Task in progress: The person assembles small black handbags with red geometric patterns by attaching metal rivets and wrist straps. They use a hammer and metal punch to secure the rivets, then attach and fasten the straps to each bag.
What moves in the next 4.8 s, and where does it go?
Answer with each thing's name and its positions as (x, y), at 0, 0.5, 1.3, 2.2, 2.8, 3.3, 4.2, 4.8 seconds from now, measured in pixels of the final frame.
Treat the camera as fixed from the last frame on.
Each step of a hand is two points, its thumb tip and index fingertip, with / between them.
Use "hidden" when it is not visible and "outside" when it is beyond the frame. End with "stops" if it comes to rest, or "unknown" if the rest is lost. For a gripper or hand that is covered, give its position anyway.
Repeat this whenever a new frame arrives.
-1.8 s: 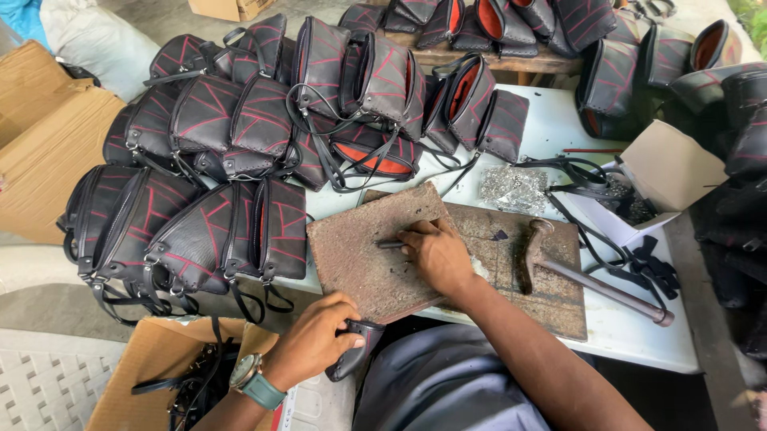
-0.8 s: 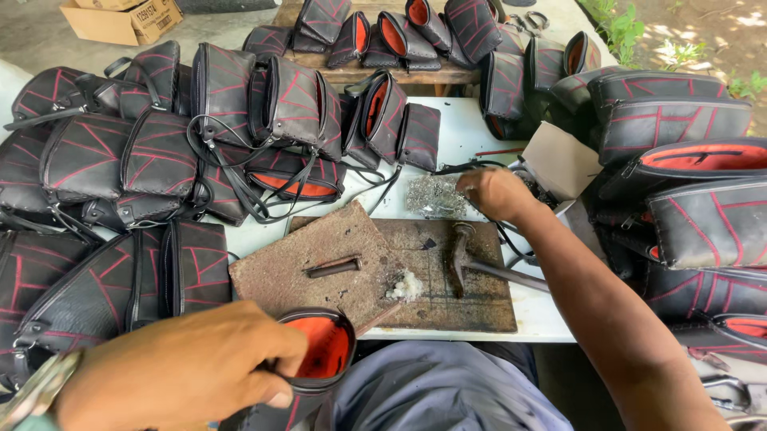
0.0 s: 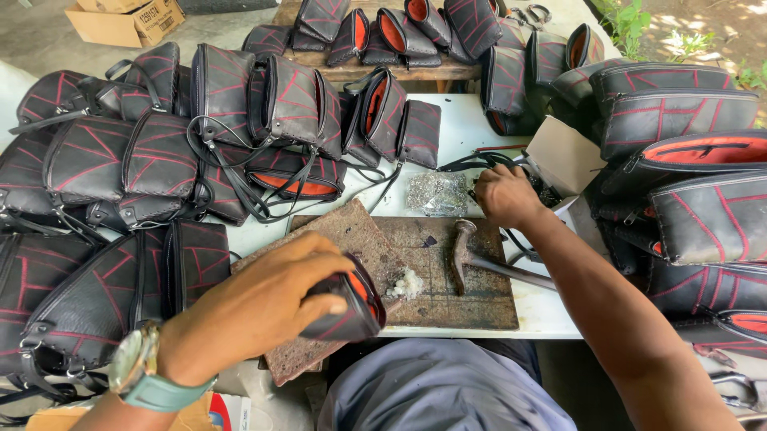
small black handbag with red pattern: (345, 305) (347, 312) (369, 313) (357, 307) (343, 309) (339, 321) (377, 305) (390, 305)
left hand: (339, 307)/(345, 270) (337, 298)/(344, 266) (370, 304)/(369, 282) (361, 311)/(357, 277) (350, 325)/(331, 275) (334, 325)/(326, 294) (374, 318)/(348, 295) (389, 315)/(368, 300)
right hand: (488, 202)/(485, 198) (404, 277)/(416, 254) (395, 314)/(404, 290) (387, 307)/(400, 289) (357, 329)/(380, 320) (500, 209)/(492, 209) (456, 246)/(461, 224) (424, 292)/(440, 277)

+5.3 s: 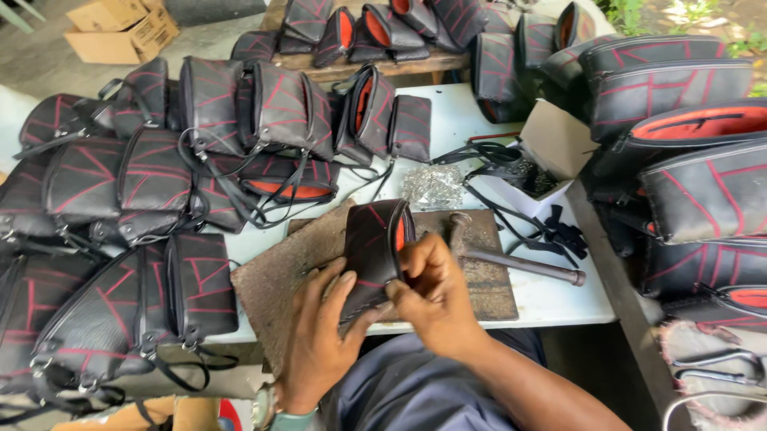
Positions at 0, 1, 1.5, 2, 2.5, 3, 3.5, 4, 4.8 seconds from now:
small black handbag with red pattern: (375, 254) (331, 250) stops
black wrist strap with metal ring: hidden (478, 169) (397, 306) (377, 337) (392, 331) (416, 314) (417, 322) (416, 306) (413, 313)
small black leather tab: hidden hidden hidden hidden (467, 240) (444, 266) (447, 280) (456, 268) (443, 290)
left hand: (363, 313)/(343, 277) (265, 255)/(251, 250) (388, 277)/(399, 266) (377, 280)/(383, 275) (404, 284)/(409, 277) (422, 268)/(423, 261) (425, 270)/(426, 264) (412, 263)/(412, 253) (426, 292)/(429, 276)
right hand: (385, 289)/(408, 271) (491, 185)/(496, 174) (413, 301)/(411, 274) (527, 239)/(530, 231) (472, 243)/(473, 222) (454, 276)/(457, 272) (439, 294)/(440, 275) (450, 281)/(450, 267) (446, 306)/(447, 291)

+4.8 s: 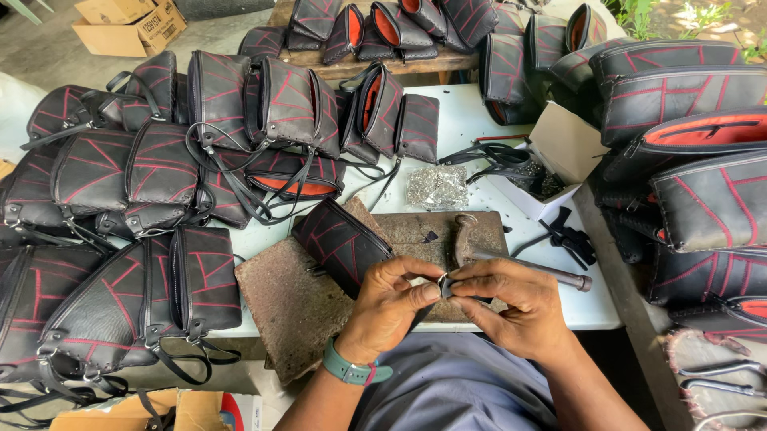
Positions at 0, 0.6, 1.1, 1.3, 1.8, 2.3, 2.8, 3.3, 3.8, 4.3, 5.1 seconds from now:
black wrist strap with metal ring: (422, 311) (428, 316) (414, 331) (410, 335) (428, 333) (437, 326) (430, 336) (423, 347) (416, 358) hidden hidden
small black leather tab: (453, 289) (467, 297) (454, 298) (460, 292) (452, 303) (462, 322) (471, 320) (469, 325) (472, 323) (473, 329) (472, 315)
left hand: (436, 291)/(439, 274) (430, 294)/(427, 282) (436, 303)/(440, 288) (433, 303)/(434, 288) (436, 307)/(437, 289) (443, 337)/(446, 315) (449, 328)/(452, 312) (448, 337)/(454, 314) (449, 332)/(453, 311) (453, 343)/(456, 321) (459, 324)/(461, 304)
right hand: (456, 304)/(458, 290) (466, 310)/(470, 306) (453, 312)/(458, 306) (450, 305)/(464, 289) (455, 317)/(462, 304) (460, 333)/(473, 330) (457, 332)/(471, 322) (464, 341)/(480, 334) (470, 338)/(477, 329) (469, 339)/(480, 336) (471, 324)/(472, 315)

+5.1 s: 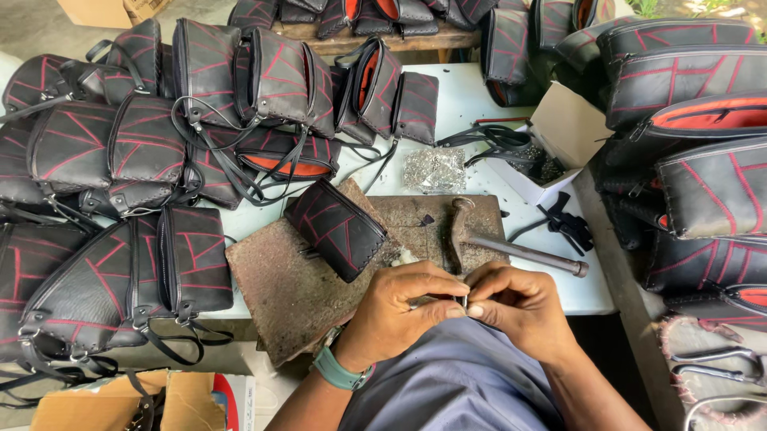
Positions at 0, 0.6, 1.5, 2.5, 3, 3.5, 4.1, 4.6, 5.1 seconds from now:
black wrist strap with metal ring: hidden (429, 319) (427, 329) (428, 322) (424, 326) (432, 329) (417, 307) (416, 322) (421, 325)
small black leather tab: (470, 302) (457, 284) (450, 287) (448, 282) (447, 285) (451, 289) (452, 278) (472, 272) (461, 272)
left hand: (458, 311)/(460, 291) (440, 288)/(445, 273) (439, 287)/(446, 280) (439, 284)/(445, 274) (440, 293)/(441, 282) (445, 295)/(442, 286) (429, 276)/(429, 262) (429, 273)/(427, 269) (435, 272)/(426, 264)
right hand: (469, 311)/(470, 301) (454, 293)/(457, 287) (456, 291)/(457, 290) (449, 287)/(454, 286) (449, 290)/(457, 291) (447, 292)/(455, 291) (447, 288)/(445, 269) (480, 259)/(482, 249) (454, 291)/(467, 269)

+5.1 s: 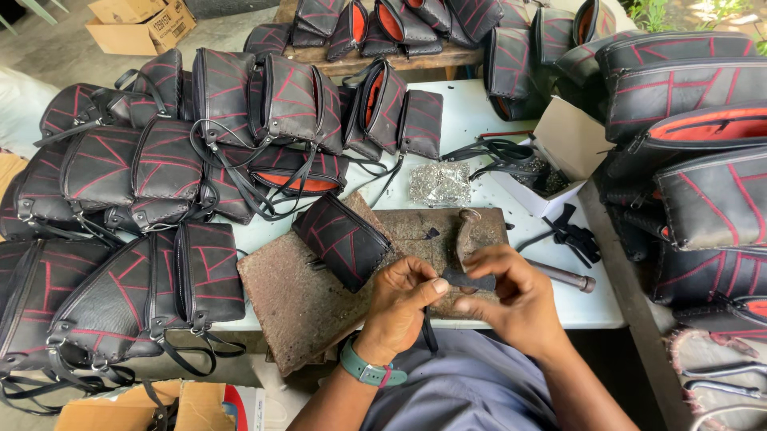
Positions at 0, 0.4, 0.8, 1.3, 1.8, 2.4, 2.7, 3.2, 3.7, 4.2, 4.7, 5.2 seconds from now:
black wrist strap with metal ring: (429, 333) (430, 328) (440, 320) (432, 328) (443, 327) (436, 336) (443, 331) (453, 335) (456, 347) (475, 352) (494, 358) (468, 348)
small black leather tab: (467, 280) (470, 284) (460, 287) (459, 298) (459, 297) (463, 303) (462, 297) (475, 304) (463, 299) (469, 316) (469, 315) (464, 305)
left hand: (442, 280)/(434, 273) (448, 291)/(439, 281) (439, 283)/(443, 267) (442, 305)/(445, 289) (446, 306)/(447, 289) (454, 309)/(452, 297) (445, 307)/(447, 290) (452, 318)/(451, 295) (451, 311)/(455, 288) (454, 332)/(452, 307) (462, 326)/(460, 305) (460, 321)/(452, 292)
right hand: (460, 298)/(472, 277) (462, 299)/(467, 286) (461, 302)/(471, 299) (464, 310)/(470, 305) (467, 310)/(466, 303) (460, 315)/(472, 314) (468, 318)/(465, 307) (475, 323)/(477, 309) (464, 320)/(471, 317) (476, 329)/(493, 323) (477, 327)/(492, 324) (471, 318)/(486, 312)

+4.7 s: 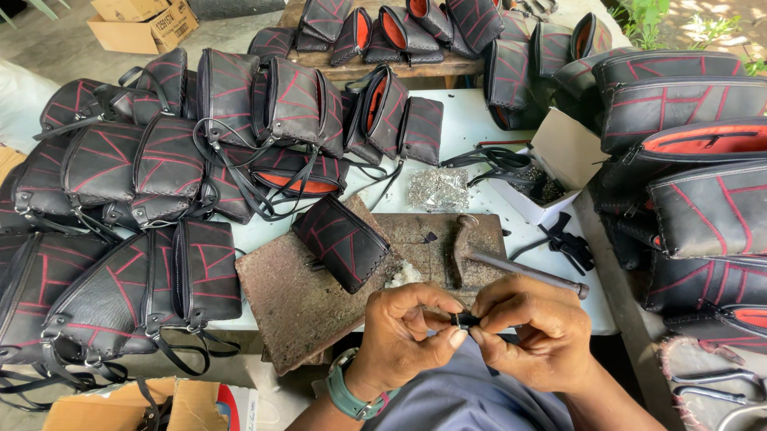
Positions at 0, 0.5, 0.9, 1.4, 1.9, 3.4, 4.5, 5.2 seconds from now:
black wrist strap with metal ring: (489, 363) (463, 353) (484, 361) (475, 344) (443, 312) (432, 364) (456, 351) (454, 368)
small black leather tab: (465, 320) (461, 310) (462, 315) (463, 303) (453, 303) (453, 356) (460, 329) (458, 329)
left hand: (458, 331)/(456, 309) (456, 325)/(449, 297) (451, 327)/(454, 307) (449, 312)/(443, 293) (440, 311)/(440, 298) (424, 368)/(416, 383) (445, 340)/(443, 320) (459, 342)/(452, 316)
right hand: (473, 331)/(488, 329) (467, 323)/(482, 317) (466, 326)/(483, 325) (466, 317)/(481, 312) (459, 322)/(466, 315) (439, 382)/(438, 353) (469, 346)/(476, 330) (472, 346)/(481, 339)

